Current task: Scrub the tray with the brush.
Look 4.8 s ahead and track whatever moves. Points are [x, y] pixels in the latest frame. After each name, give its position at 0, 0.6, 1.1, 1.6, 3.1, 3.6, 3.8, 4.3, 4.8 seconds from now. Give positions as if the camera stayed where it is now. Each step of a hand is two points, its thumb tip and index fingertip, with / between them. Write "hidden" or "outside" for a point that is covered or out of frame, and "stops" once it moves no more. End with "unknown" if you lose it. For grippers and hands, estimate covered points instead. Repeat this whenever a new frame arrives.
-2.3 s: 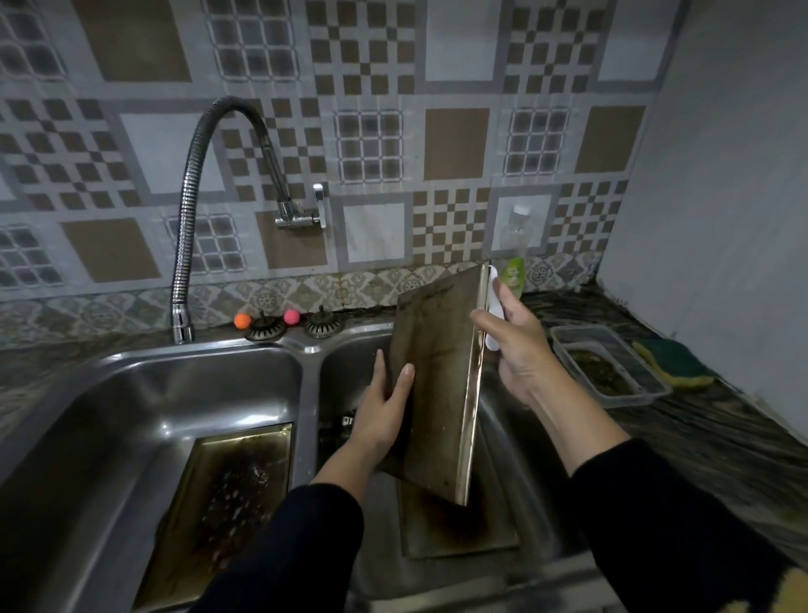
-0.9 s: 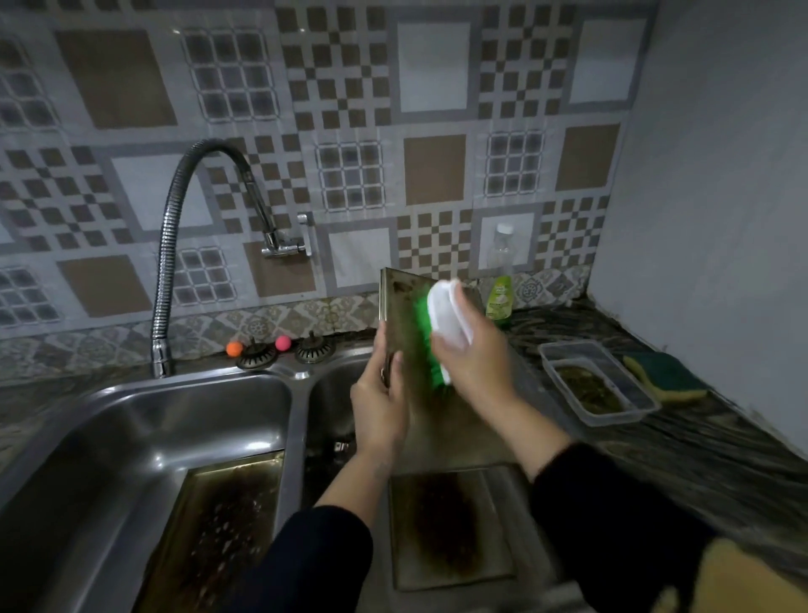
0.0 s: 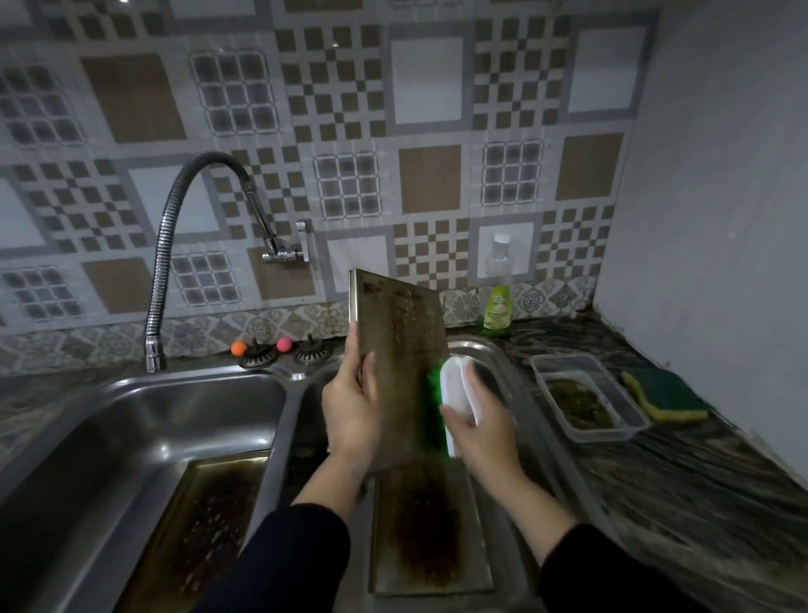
white scrub brush with green bristles: [453, 402] [454, 292] [343, 283] [300, 401] [429, 462] [573, 383] [570, 390] [567, 364] [469, 434]
tarnished metal baking tray: [401, 373] [412, 344] [291, 425] [199, 518] [196, 539] stops
metal baking tray with a brown burnt center: [429, 531] [429, 531] [429, 531] [429, 531] [429, 531] [429, 531] [429, 531] [437, 502] [432, 492]
left hand: [369, 357]/[351, 320] [406, 393]/[399, 343] [265, 392]/[242, 362] [161, 504]/[141, 478] [339, 483]/[346, 482] unknown
right hand: [440, 404]/[466, 356] [412, 296]/[443, 262] [340, 300]/[356, 274] [272, 409]/[318, 355] [414, 470]/[431, 416] [561, 382]/[569, 341] [554, 389]/[566, 353] [554, 371]/[567, 329] [461, 442]/[471, 391]

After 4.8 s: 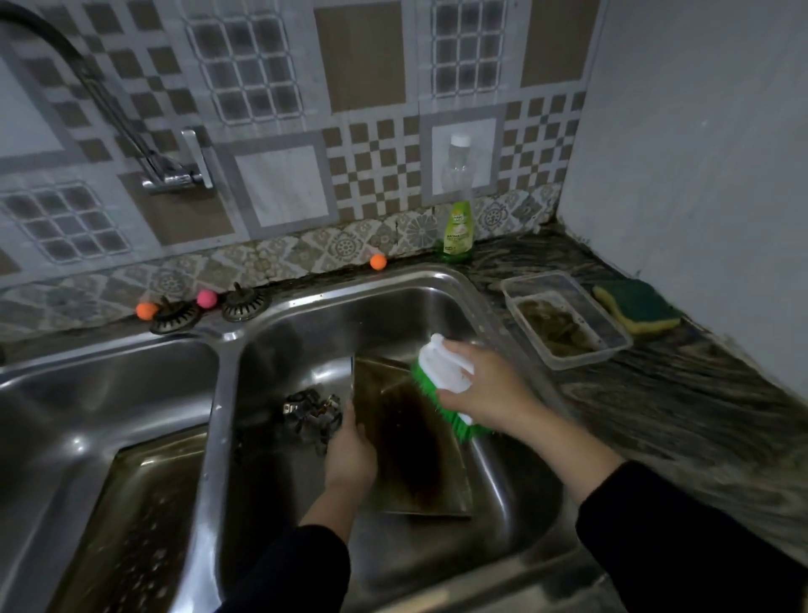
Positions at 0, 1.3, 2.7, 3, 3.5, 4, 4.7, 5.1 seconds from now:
white scrub brush with green bristles: [444, 380] [345, 347] [419, 221] [433, 222] [359, 342] [337, 362] [424, 270] [439, 201]
metal baking tray with a brown burnt center: [407, 440] [314, 333] [372, 337] [363, 361] [317, 325] [334, 310] [363, 319] [383, 283]
left hand: [358, 428]/[349, 387] [273, 355]/[244, 300] [339, 347]/[315, 305] [306, 350]/[261, 306] [274, 315]/[227, 280] [277, 308]/[238, 269] [313, 301]/[274, 255] [388, 343]/[372, 275]
right hand: [436, 391]/[441, 330] [336, 369]/[345, 294] [380, 246]/[419, 188] [403, 251]/[432, 215] [337, 363]/[359, 273] [324, 387]/[331, 297] [407, 289]/[434, 214] [374, 220]/[431, 158]

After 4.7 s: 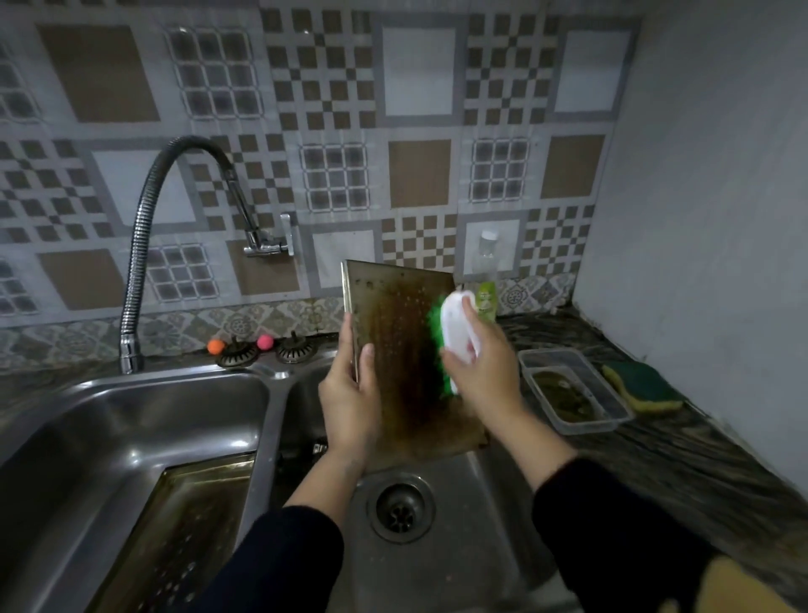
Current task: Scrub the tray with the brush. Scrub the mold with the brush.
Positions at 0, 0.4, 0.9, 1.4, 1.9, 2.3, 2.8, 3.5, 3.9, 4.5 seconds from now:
white scrub brush with green bristles: [454, 332] [470, 283] [378, 273] [314, 357] [297, 430] [300, 440] [361, 436] [400, 424] [435, 411] [563, 386]
metal baking tray with a brown burnt center: [407, 364] [425, 338] [325, 409] [172, 486] [167, 544] [160, 539] stops
large metal cookie cutter mold: hidden hidden hidden hidden hidden hidden hidden [368, 461] [371, 433] [446, 395]
left hand: [369, 348]/[346, 310] [423, 386]/[417, 331] [292, 386]/[253, 359] [139, 465]/[117, 435] [139, 547]/[123, 507] [141, 516]/[143, 498] [316, 433]/[324, 414] [367, 455]/[359, 455] [382, 436]/[359, 413] [462, 386]/[435, 392]
right hand: [440, 346]/[465, 291] [421, 292]/[466, 252] [377, 289]/[392, 258] [285, 360]/[332, 318] [284, 437]/[310, 385] [286, 449]/[310, 396] [347, 443]/[363, 394] [393, 432]/[395, 388] [427, 419]/[429, 373] [547, 385]/[552, 352]

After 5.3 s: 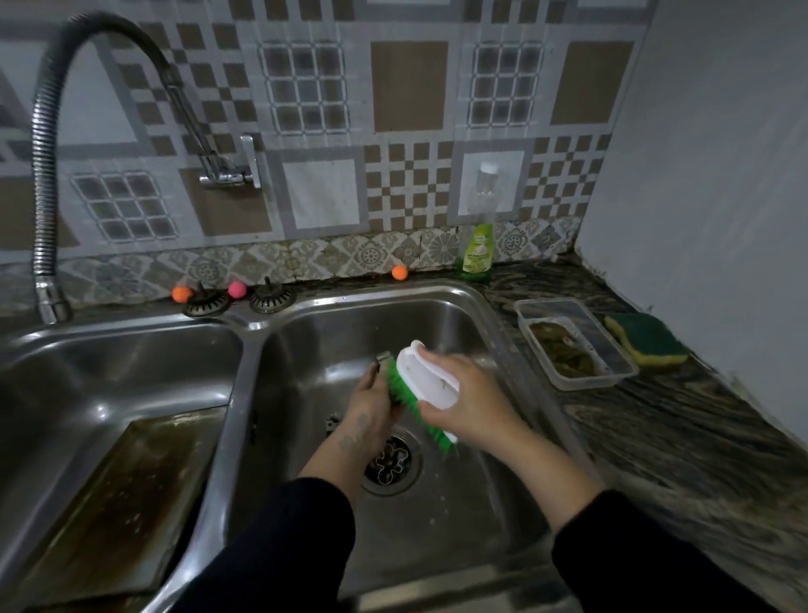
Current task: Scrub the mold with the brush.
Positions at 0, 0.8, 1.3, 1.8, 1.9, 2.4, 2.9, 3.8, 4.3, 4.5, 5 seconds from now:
white scrub brush with green bristles: [423, 387] [418, 377] [405, 374] [385, 361] [384, 342] [286, 344] [307, 369] [396, 399] [443, 405] [447, 392] [561, 322]
large metal cookie cutter mold: [384, 373] [352, 367] [373, 363] [346, 350] [336, 351] [201, 405] [164, 479] [154, 495] stops
small metal cookie cutter mold: hidden hidden hidden hidden hidden hidden hidden hidden hidden [383, 436] [407, 363]
left hand: [393, 370]/[388, 362] [346, 357]/[365, 367] [373, 356]/[388, 358] [352, 344]/[350, 345] [342, 343]/[327, 343] [218, 415]/[199, 373] [178, 492]/[158, 461] [339, 419]/[345, 403] [383, 441]/[376, 432] [385, 438]/[377, 431] [428, 377]/[405, 338]
right hand: [417, 401]/[418, 341] [409, 386]/[416, 329] [395, 392]/[390, 332] [375, 368]/[391, 311] [372, 343]/[392, 292] [272, 358]/[279, 302] [296, 381]/[303, 332] [384, 409]/[387, 359] [434, 413]/[437, 364] [438, 400]/[441, 351] [545, 321]/[554, 278]

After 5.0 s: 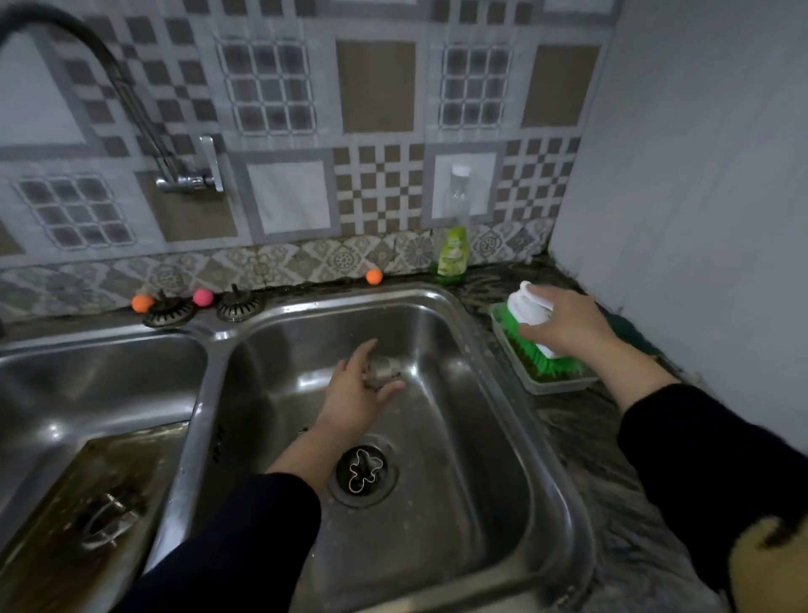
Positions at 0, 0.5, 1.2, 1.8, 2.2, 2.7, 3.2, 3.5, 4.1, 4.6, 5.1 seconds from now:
white scrub brush with green bristles: [533, 326] [477, 341] [401, 387] [392, 392] [385, 376] [314, 367] [239, 371] [259, 392] [260, 407] [360, 412] [394, 413]
small metal cookie cutter mold: [380, 372] [389, 378] [358, 384] [344, 367] [346, 377] [272, 384] [102, 460] [49, 517] [50, 526] [52, 533] [52, 533]
left hand: [401, 385]/[378, 345] [402, 381]/[386, 364] [374, 389]/[357, 364] [353, 367]/[373, 358] [349, 379]/[362, 372] [305, 396]/[287, 369] [133, 464]/[113, 442] [72, 528]/[64, 515] [99, 486]/[103, 456] [305, 439]/[303, 415] [325, 433]/[311, 431]
right hand: [517, 326]/[525, 282] [466, 352]/[468, 298] [394, 400]/[391, 336] [386, 409]/[380, 347] [385, 406]/[375, 343] [308, 384]/[308, 322] [239, 404]/[236, 340] [256, 424]/[258, 363] [254, 434]/[253, 374] [349, 429]/[347, 376] [389, 428]/[383, 379]

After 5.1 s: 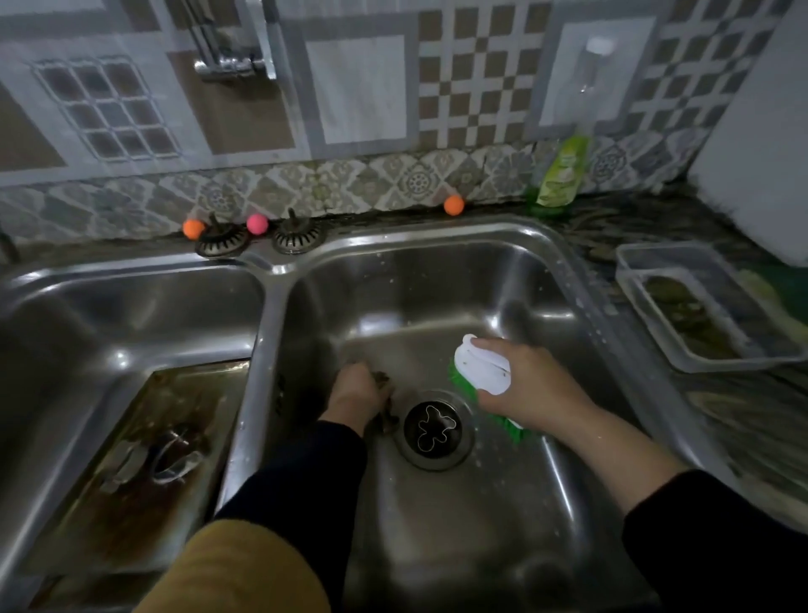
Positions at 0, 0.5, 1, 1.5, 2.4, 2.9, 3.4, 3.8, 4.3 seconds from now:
white scrub brush with green bristles: [484, 377] [649, 267] [694, 280] [505, 346] [462, 341] [474, 324] [440, 315] [434, 303] [407, 356]
small fluted metal cookie cutter mold: [381, 389] [439, 328] [471, 336] [451, 350] [410, 332] [417, 328] [404, 319] [387, 335] [202, 384]
left hand: [391, 385]/[376, 381] [457, 326]/[440, 324] [464, 314]/[468, 322] [450, 317]/[457, 333] [414, 313]/[408, 318] [408, 319]/[416, 305] [388, 307]/[416, 321] [384, 310]/[381, 323] [209, 391]/[201, 367]
right hand: [477, 394]/[469, 333] [632, 275]/[646, 210] [668, 284]/[686, 226] [490, 366]/[508, 292] [448, 332]/[480, 268] [457, 342]/[473, 266] [422, 321]/[453, 249] [416, 308]/[449, 249] [389, 368]/[407, 312]

